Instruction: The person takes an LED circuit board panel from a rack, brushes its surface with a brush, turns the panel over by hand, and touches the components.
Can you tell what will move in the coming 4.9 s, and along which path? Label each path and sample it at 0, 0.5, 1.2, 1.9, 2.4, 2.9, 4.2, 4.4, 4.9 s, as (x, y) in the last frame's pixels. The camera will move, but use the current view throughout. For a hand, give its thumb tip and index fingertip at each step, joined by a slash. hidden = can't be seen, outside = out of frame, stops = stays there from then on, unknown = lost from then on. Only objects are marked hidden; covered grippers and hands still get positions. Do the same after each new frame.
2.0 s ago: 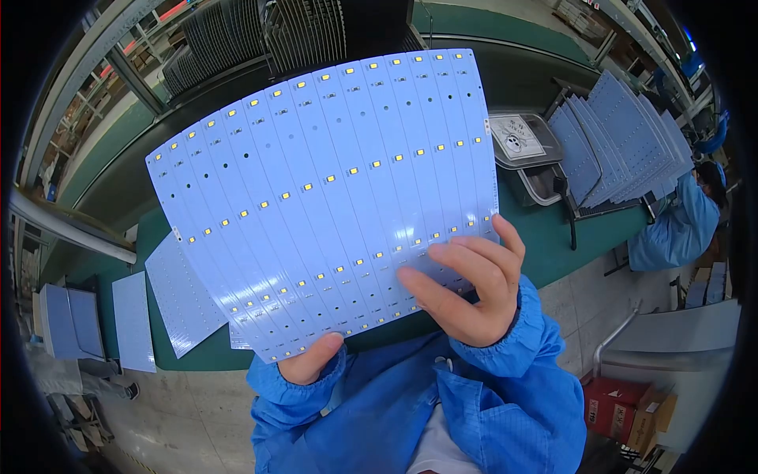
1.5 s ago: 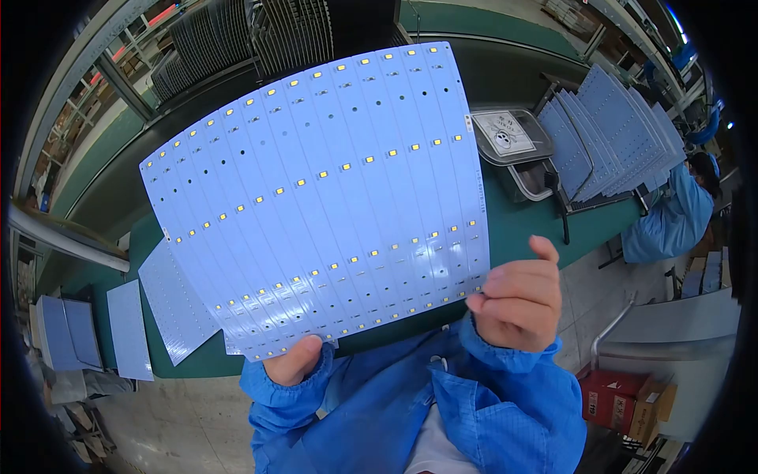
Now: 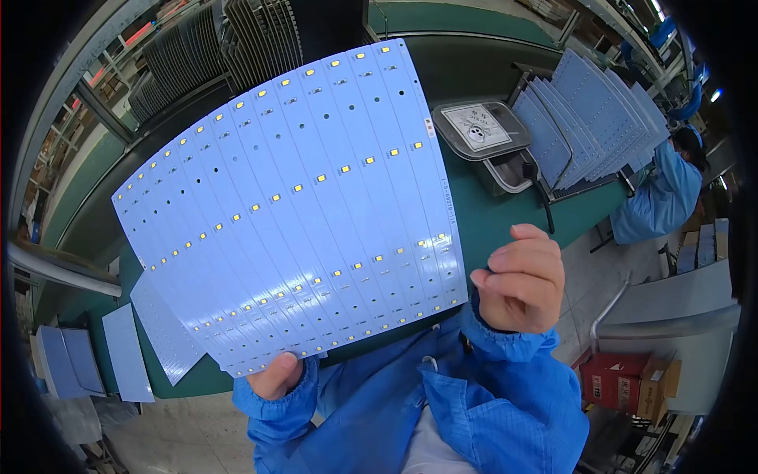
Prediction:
white LED circuit board panel: (296, 207) (296, 212) (297, 210) (375, 49) (319, 22) (309, 23) (298, 23) hidden hidden
left hand: (279, 364)/(251, 311) (278, 361)/(250, 309) (277, 363)/(251, 307) (373, 316)/(364, 271) (367, 303)/(371, 275) (357, 296)/(361, 272) (361, 296)/(364, 274) (360, 294)/(365, 273) (349, 361)/(342, 291)
right hand: (464, 273)/(490, 282) (489, 282)/(508, 273) (463, 285)/(476, 213) (409, 61)/(409, 75) (329, 16)/(337, 16) (317, 18)/(324, 16) (302, 29)/(309, 23) (317, 20)/(326, 22) (395, 154)/(416, 125)

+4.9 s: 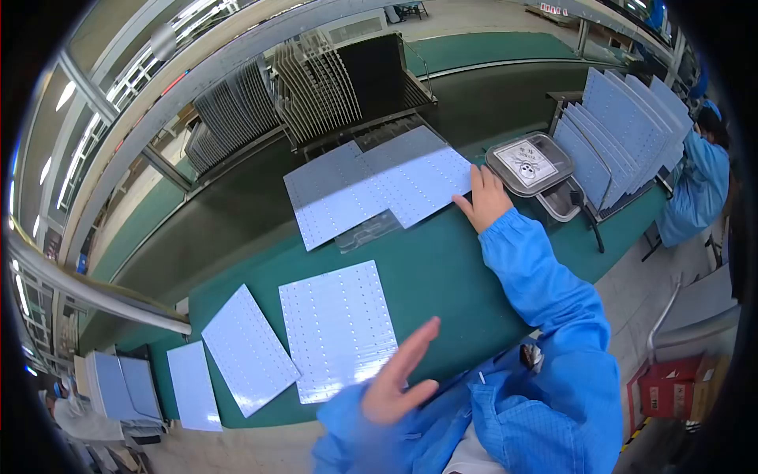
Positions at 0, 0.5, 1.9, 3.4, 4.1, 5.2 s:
white LED circuit board panel: (417, 174) (412, 177) (481, 323) (474, 335) (475, 303) (476, 294)
left hand: (437, 385)/(428, 326) (395, 217)/(394, 217) (364, 373)/(330, 374) (411, 375)/(376, 397) (379, 344)/(348, 351) (351, 324)/(334, 334)
right hand: (458, 198)/(473, 169) (468, 181)/(473, 162) (457, 276)/(440, 262) (473, 278)/(456, 267) (462, 268)/(448, 258) (457, 260)/(444, 255)

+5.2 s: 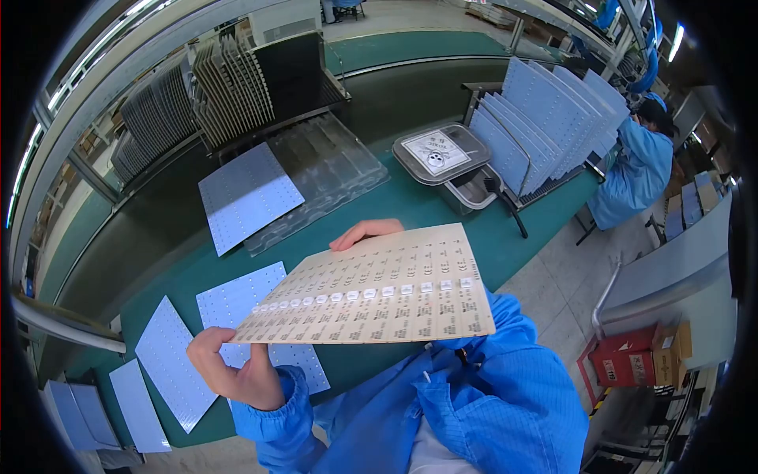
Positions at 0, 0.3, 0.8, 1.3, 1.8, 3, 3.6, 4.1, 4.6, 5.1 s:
white LED circuit board panel: (373, 288) (372, 288) (309, 342) (303, 356) (299, 359) (296, 380) (290, 391) (284, 395) (280, 400) (279, 403)
left hand: (249, 326)/(231, 336) (254, 326)/(231, 332) (250, 351)/(233, 338) (233, 357)/(223, 347) (226, 358)/(221, 348) (223, 366)/(213, 357) (213, 376)/(211, 361) (208, 377)/(209, 366) (206, 383)/(207, 373) (207, 384)/(207, 375)
right hand: (356, 254)/(344, 251) (356, 257)/(344, 251) (352, 281)/(356, 264) (361, 265)/(362, 246) (356, 267)/(362, 255) (358, 274)/(367, 261) (357, 280)/(364, 268) (360, 288)/(366, 274) (364, 299)/(368, 284) (368, 303)/(372, 289)

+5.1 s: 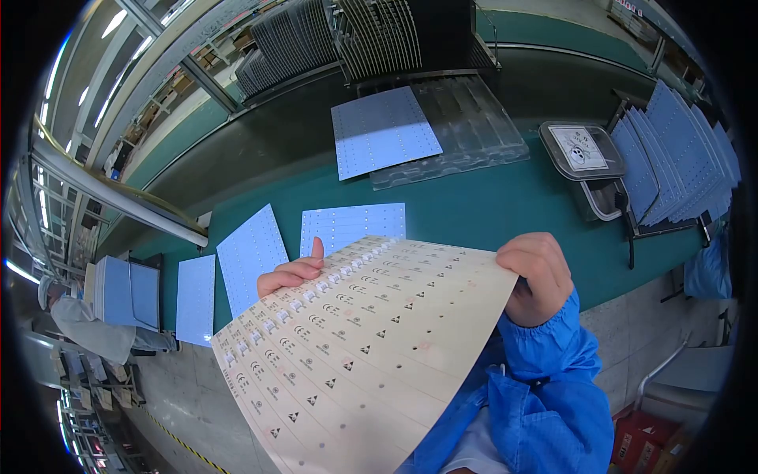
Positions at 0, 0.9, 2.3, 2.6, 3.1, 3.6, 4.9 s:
white LED circuit board panel: (365, 340) (433, 239) (449, 224) (460, 257) (384, 212) (389, 234) (388, 230)
left hand: (292, 298)/(296, 289) (369, 301)/(339, 250) (399, 329)/(362, 275) (378, 252)/(370, 222) (280, 239)/(324, 204) (286, 249)/(331, 216) (286, 238)/(334, 204)
right hand: (491, 270)/(505, 257) (511, 156)/(512, 147) (529, 145)/(551, 147) (508, 143)/(504, 136) (485, 266)/(464, 235) (522, 188)/(520, 188) (443, 340)/(417, 308)

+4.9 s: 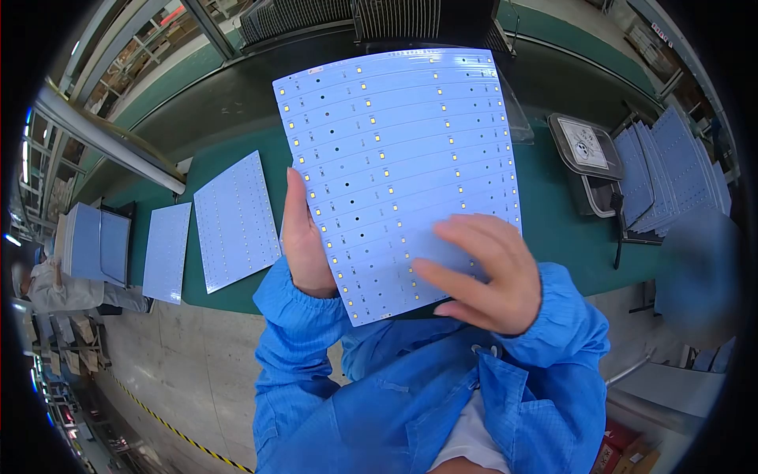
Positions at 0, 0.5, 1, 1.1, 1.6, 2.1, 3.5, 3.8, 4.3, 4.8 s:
white LED circuit board panel: (403, 180) (410, 182) (419, 187) (421, 187) (420, 182) (419, 186) (416, 189) (415, 182) (422, 180) (422, 179)
black brush: (619, 233) (619, 233) (619, 233) (619, 233) (619, 233) (619, 233) (619, 233) (619, 233) (619, 233) (623, 207)
left hand: (286, 175)/(345, 144) (297, 173)/(351, 145) (294, 189)/(351, 159) (291, 191)/(350, 156) (299, 178)/(362, 149) (300, 174)/(364, 147) (306, 175)/(365, 149) (295, 180)/(351, 150) (296, 186)/(350, 152) (294, 198)/(353, 161)
right hand: (449, 307)/(430, 267) (440, 285)/(424, 264) (548, 237)/(552, 238) (559, 243)/(559, 242) (460, 279)/(435, 262) (458, 288)/(432, 271) (459, 273)/(439, 272) (629, 213)/(630, 206) (622, 233)/(627, 222) (627, 208)/(625, 201)

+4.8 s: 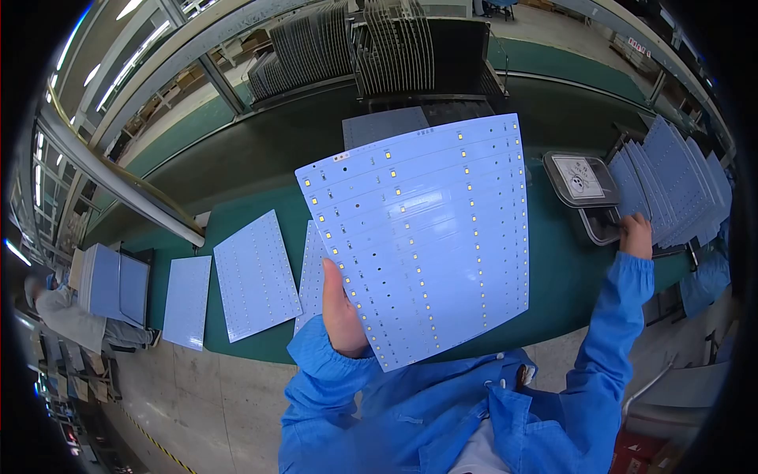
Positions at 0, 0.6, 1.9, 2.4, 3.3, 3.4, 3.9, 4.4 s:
white LED circuit board panel: (426, 241) (417, 231) (385, 209) (367, 207) (372, 209) (383, 207) (397, 221) (416, 224)
black brush: (619, 232) (619, 236) (441, 262) (469, 274) (473, 274) (455, 262) (466, 274) (501, 297)
left hand: (315, 263)/(365, 228) (313, 248)/(354, 215) (313, 271)/(339, 221) (296, 269)/(316, 220) (304, 282)/(326, 226) (312, 294)/(345, 231) (342, 312)/(372, 248) (345, 304)/(380, 244)
right hand: (626, 230)/(623, 224) (629, 239)/(627, 232) (476, 278)/(455, 259) (491, 289)/(472, 269) (492, 293)/(475, 271) (481, 285)/(463, 260) (485, 290)/(470, 268) (518, 315)/(502, 300)

